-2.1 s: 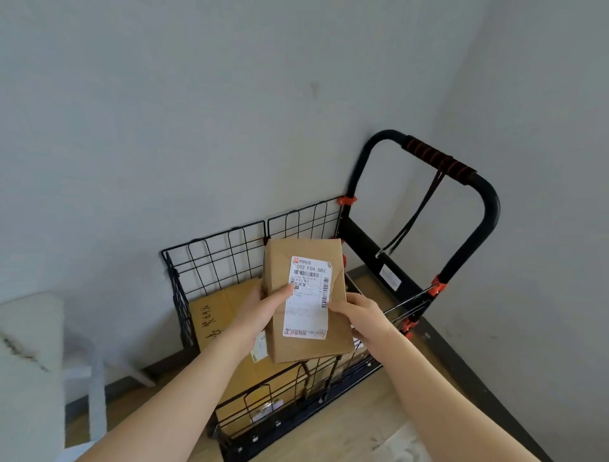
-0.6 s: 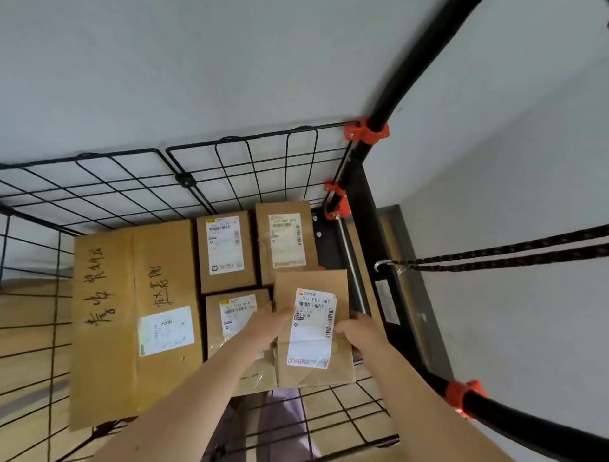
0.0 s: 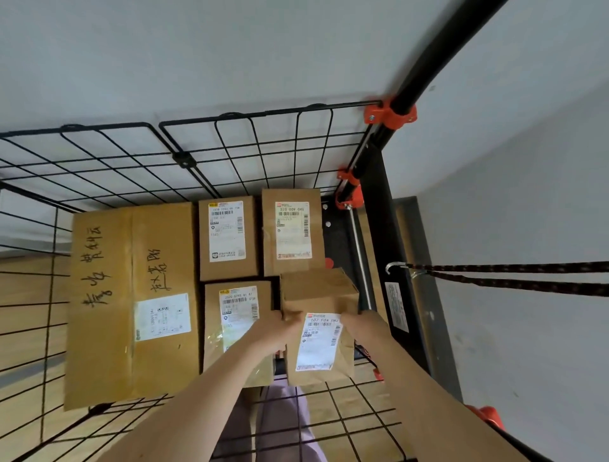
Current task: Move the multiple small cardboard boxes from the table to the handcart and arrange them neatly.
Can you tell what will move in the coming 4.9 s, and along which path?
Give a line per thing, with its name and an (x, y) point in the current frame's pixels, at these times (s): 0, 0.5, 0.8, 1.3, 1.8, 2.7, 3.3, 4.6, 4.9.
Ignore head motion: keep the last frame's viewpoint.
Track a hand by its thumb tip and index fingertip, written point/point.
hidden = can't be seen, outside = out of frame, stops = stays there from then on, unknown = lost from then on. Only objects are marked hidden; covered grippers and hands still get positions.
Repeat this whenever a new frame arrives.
small cardboard box with creased white label: (319, 329) (338, 334) (341, 336) (306, 328) stops
left hand: (309, 312)/(297, 326) (318, 295)/(305, 315) (316, 294)/(304, 317) (278, 320)/(277, 328) (238, 316)/(239, 303) outside unknown
right hand: (343, 316)/(349, 324) (368, 300)/(383, 309) (370, 303)/(385, 311) (319, 328)/(332, 315) (306, 318)/(308, 301) outside unknown

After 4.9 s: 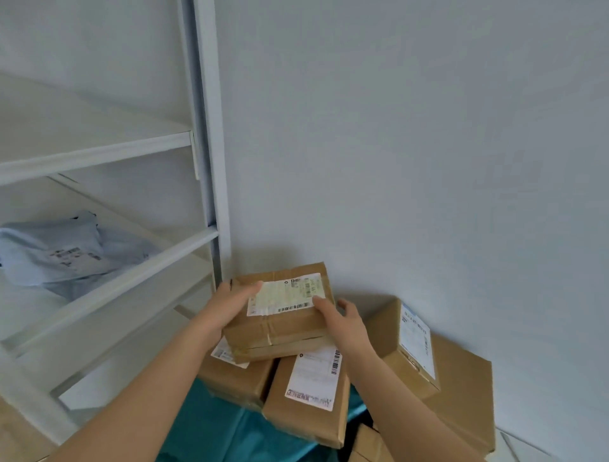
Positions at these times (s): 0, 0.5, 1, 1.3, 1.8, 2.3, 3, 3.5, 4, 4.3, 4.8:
small cardboard box with yellowish label: (281, 310) (284, 283) (320, 286) (364, 294) (469, 326) outside outside outside outside outside outside
left hand: (265, 280)/(240, 280) (262, 256)/(267, 265) (281, 252)/(288, 268) (335, 298)/(342, 294) (456, 334)/(447, 323) outside outside outside outside outside outside
right hand: (314, 295)/(336, 294) (313, 273)/(325, 265) (364, 263)/(365, 270) (410, 264)/(416, 261) (494, 344)/(517, 335) outside outside outside outside outside outside

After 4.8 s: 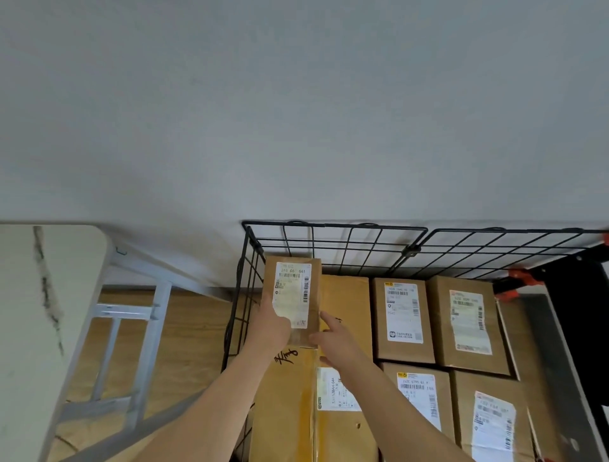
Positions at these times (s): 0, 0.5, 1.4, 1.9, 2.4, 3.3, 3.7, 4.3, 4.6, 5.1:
left hand: (284, 316)/(289, 289) (294, 322)/(291, 296) outside outside outside outside outside outside outside unknown
right hand: (306, 340)/(316, 311) (326, 345)/(320, 324) outside outside outside outside outside outside outside unknown

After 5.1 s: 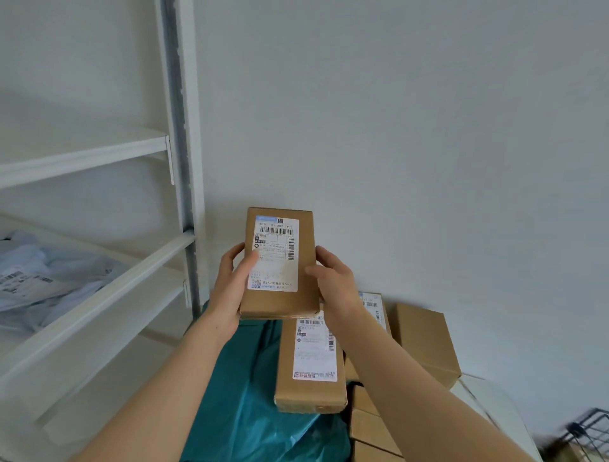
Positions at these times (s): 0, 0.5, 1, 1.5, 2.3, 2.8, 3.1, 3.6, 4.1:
small cardboard box with blue-topped label: (279, 263) (355, 279) (558, 366) outside outside outside outside outside outside
left hand: (258, 249)/(249, 241) (344, 268)/(335, 264) (554, 361)/(533, 342) outside outside outside outside outside outside
right hand: (308, 273)/(306, 247) (395, 295)/(396, 281) outside outside outside outside outside outside outside

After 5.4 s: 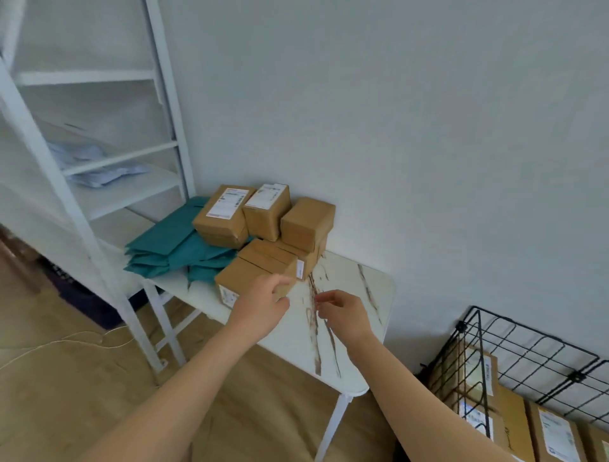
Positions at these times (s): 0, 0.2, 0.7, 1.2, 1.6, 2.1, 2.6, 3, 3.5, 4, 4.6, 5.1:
small cardboard box with red-printed white label: (226, 215) (226, 215) (226, 215) (226, 215) (226, 212) (219, 212) (205, 186) (227, 179) (305, 221) (454, 327) (595, 403) outside
left hand: (287, 293)/(293, 275) (256, 286)/(260, 267) (208, 239)/(209, 223) (204, 211)/(197, 197) (207, 208)/(204, 201) (203, 195)/(203, 201) (186, 167)/(195, 174) (206, 161)/(223, 168) (285, 201)/(297, 203) (444, 301)/(449, 302) (589, 375)/(584, 373) outside/(597, 349)
right hand: (323, 307)/(312, 298) (294, 296)/(282, 287) (247, 242)/(240, 236) (231, 221)/(239, 226) (223, 215)/(238, 225) (212, 212)/(231, 221) (207, 189)/(220, 196) (216, 184)/(242, 187) (297, 233)/(313, 229) (468, 361)/(482, 356) outside outside

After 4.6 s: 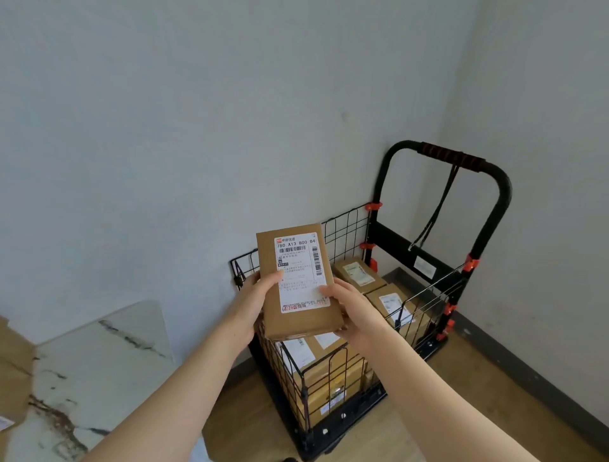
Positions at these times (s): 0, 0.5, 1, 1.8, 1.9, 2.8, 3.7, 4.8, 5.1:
small cardboard box with red-printed white label: (298, 281) (314, 244) (308, 264) (302, 286) (302, 286) (297, 282) stops
left hand: (280, 271)/(281, 270) (300, 231)/(294, 234) (300, 257)/(293, 256) (301, 289)/(286, 280) (299, 286)/(284, 279) (267, 260)/(264, 256) outside outside outside
right hand: (316, 291)/(323, 278) (326, 245)/(332, 240) (319, 259)/(320, 256) (321, 289)/(314, 282) (321, 288)/(317, 282) (298, 266)/(291, 263) (86, 415)/(59, 425) outside outside

